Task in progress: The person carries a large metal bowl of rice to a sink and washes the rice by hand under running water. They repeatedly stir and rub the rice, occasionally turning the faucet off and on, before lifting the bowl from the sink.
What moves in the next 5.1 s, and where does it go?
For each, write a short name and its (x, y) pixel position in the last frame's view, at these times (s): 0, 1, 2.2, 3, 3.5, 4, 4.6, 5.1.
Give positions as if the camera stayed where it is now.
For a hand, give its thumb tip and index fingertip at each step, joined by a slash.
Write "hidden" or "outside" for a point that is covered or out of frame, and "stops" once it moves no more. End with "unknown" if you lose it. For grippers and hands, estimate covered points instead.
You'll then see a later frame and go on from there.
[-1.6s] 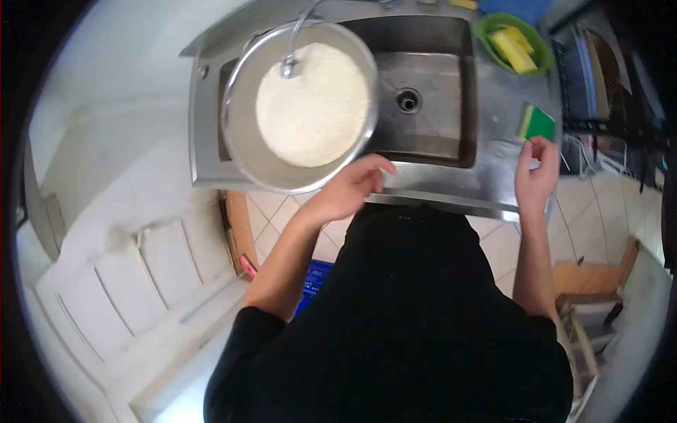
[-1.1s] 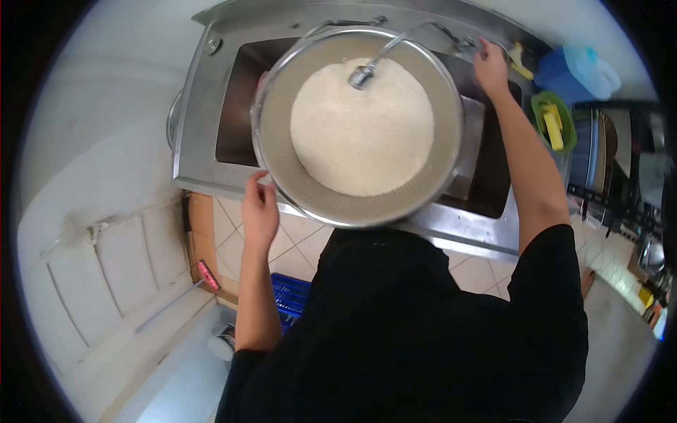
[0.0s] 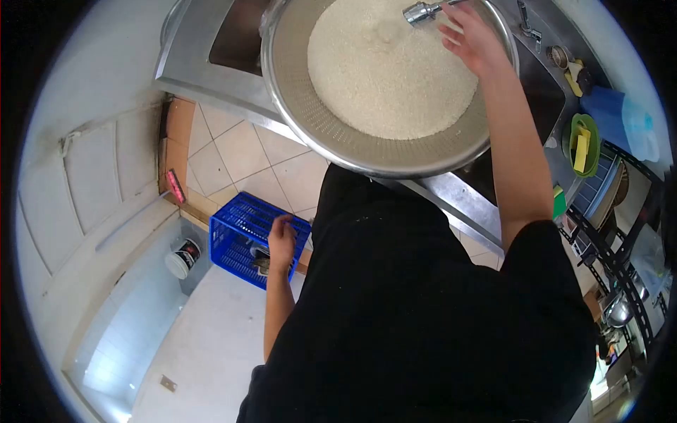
flexible chrome faucet with spray head: (419, 14) (461, 13) (489, 16) (441, 26) hidden hidden hidden outside
left hand: (288, 224)/(291, 220) outside (270, 82)/(256, 66) (293, 17)/outside (453, 23)/(441, 16) (447, 27)/(439, 19) (456, 13)/outside outside
right hand: (449, 12)/(450, 11) (452, 15)/(459, 4) (477, 14)/(484, 10) (459, 24)/(475, 28) (490, 6)/(488, 5) (426, 35)/(439, 38) (414, 54)/(425, 60) (398, 27)/(408, 28)

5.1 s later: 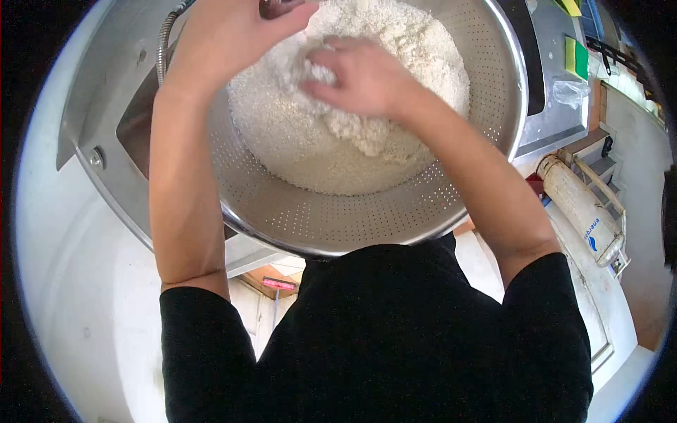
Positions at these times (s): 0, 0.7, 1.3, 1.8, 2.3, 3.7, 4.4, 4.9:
flexible chrome faucet with spray head: (277, 5) outside outside (304, 23) outside outside outside outside
left hand: (314, 5)/outside (300, 14)/outside (300, 6)/outside (326, 34)/(313, 14) outside (295, 4)/outside outside outside
right hand: (308, 82)/(311, 59) (399, 53)/(420, 30) (330, 141)/(313, 111) (303, 138)/(319, 107) (330, 118)/(341, 84) (405, 41)/(415, 25) (289, 78)/(296, 76) (276, 35)/(276, 28)

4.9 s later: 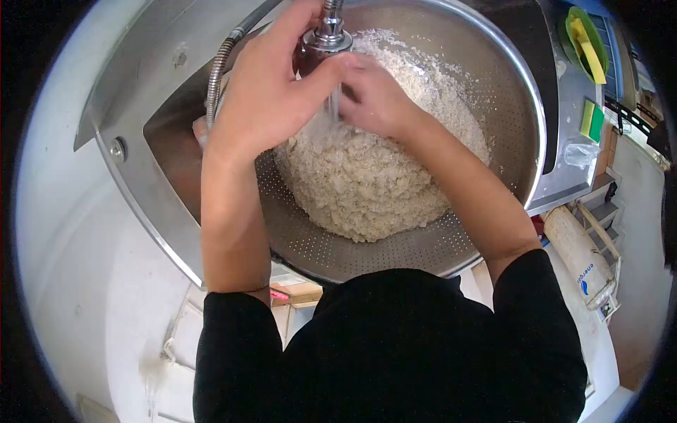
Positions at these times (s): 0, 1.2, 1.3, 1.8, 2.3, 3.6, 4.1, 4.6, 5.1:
flexible chrome faucet with spray head: (326, 45) (323, 58) (323, 61) (337, 70) (386, 111) (420, 126) (441, 134) (428, 132) (423, 132)
left hand: (346, 59)/(337, 25) (331, 71)/(310, 43) (333, 74)/(312, 48) (350, 84)/(332, 54) (387, 125)/(369, 90) (417, 145)/(399, 119) (446, 155)/(432, 119) (435, 143)/(413, 118) (425, 145)/(407, 120)
right hand: (334, 86)/(333, 76) (368, 217)/(367, 185) (384, 229)/(376, 186) (374, 171)/(341, 137) (409, 230)/(396, 183) (404, 228)/(411, 183) (401, 191)/(398, 180) (399, 198)/(395, 185) (370, 229)/(375, 223)

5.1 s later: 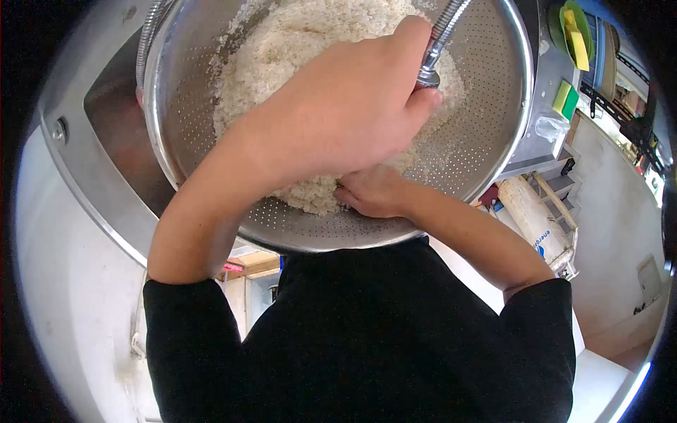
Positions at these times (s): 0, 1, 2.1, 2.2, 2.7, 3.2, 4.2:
large metal colander of rice: (338, 110) (338, 110) (338, 110) (352, 110) (353, 114) (359, 116) (355, 122)
flexible chrome faucet with spray head: (426, 77) (358, 46) (343, 50) stops
left hand: (431, 90)/(407, 62) (384, 67)/(368, 28) (243, 243)/(200, 233) (272, 239)/(239, 223) (273, 235)/(257, 229) (278, 238)/(268, 233) (281, 242)/(268, 241)
right hand: (336, 190)/(340, 183) (320, 201)/(333, 183) (317, 196)/(332, 169) (317, 199)/(332, 174) (358, 195)/(362, 180) (302, 193)/(301, 171) (352, 191)/(334, 151)

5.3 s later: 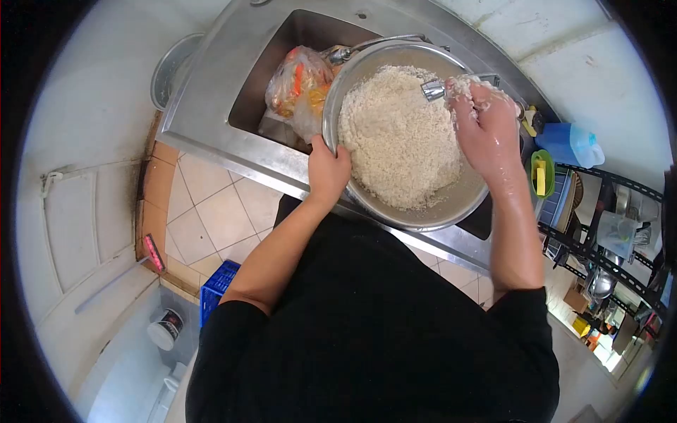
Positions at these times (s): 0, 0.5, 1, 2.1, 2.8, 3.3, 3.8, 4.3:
large metal colander of rice: (413, 135) (411, 136) (412, 135) (409, 135) (407, 133) (402, 132) stops
left hand: (340, 146)/(328, 141) (341, 148)/(326, 144) (341, 149)/(325, 145) (341, 149)/(321, 134) (341, 152)/(326, 142) (339, 158)/(320, 148) (336, 95)/(320, 77) (334, 93)/(328, 68)
right hand: (436, 101)/(437, 94) (376, 137)/(379, 136) (385, 157)/(384, 132) (434, 102)/(436, 94) (404, 157)/(405, 136) (383, 109)/(404, 103) (417, 155)/(436, 149) (381, 96)/(389, 86)

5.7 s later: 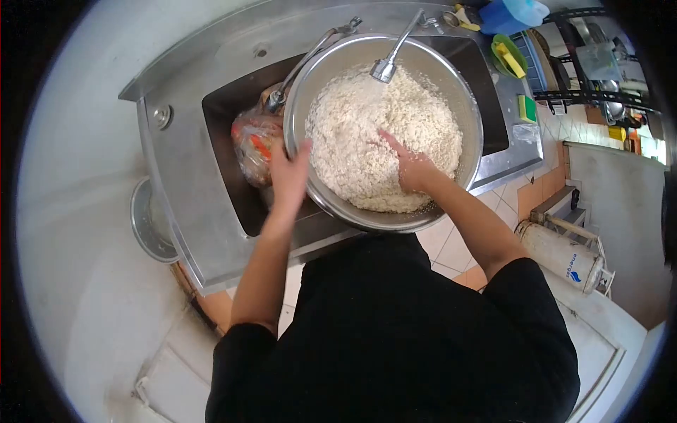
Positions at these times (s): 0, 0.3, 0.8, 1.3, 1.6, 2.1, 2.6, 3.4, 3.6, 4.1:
large metal colander of rice: (383, 133) (388, 136) (389, 142) (390, 138) (390, 135) (387, 132) (385, 132) (392, 132) (396, 131) (399, 132)
left hand: (310, 147)/(299, 142) (309, 145)/(301, 141) (319, 186)/(308, 185) (307, 119)/(295, 97) (305, 124)/(292, 103) (306, 131)/(292, 110) (312, 161)/(289, 143) (316, 137)/(291, 112) (317, 137)/(300, 109) (317, 138)/(299, 111)
right hand: (403, 179)/(385, 136) (425, 157)/(437, 135) (389, 150)/(390, 128) (401, 96)/(413, 88) (358, 137)/(355, 121) (376, 95)/(378, 90) (425, 145)/(439, 133) (425, 128)/(440, 115) (418, 98)/(425, 92) (352, 100)/(356, 96)

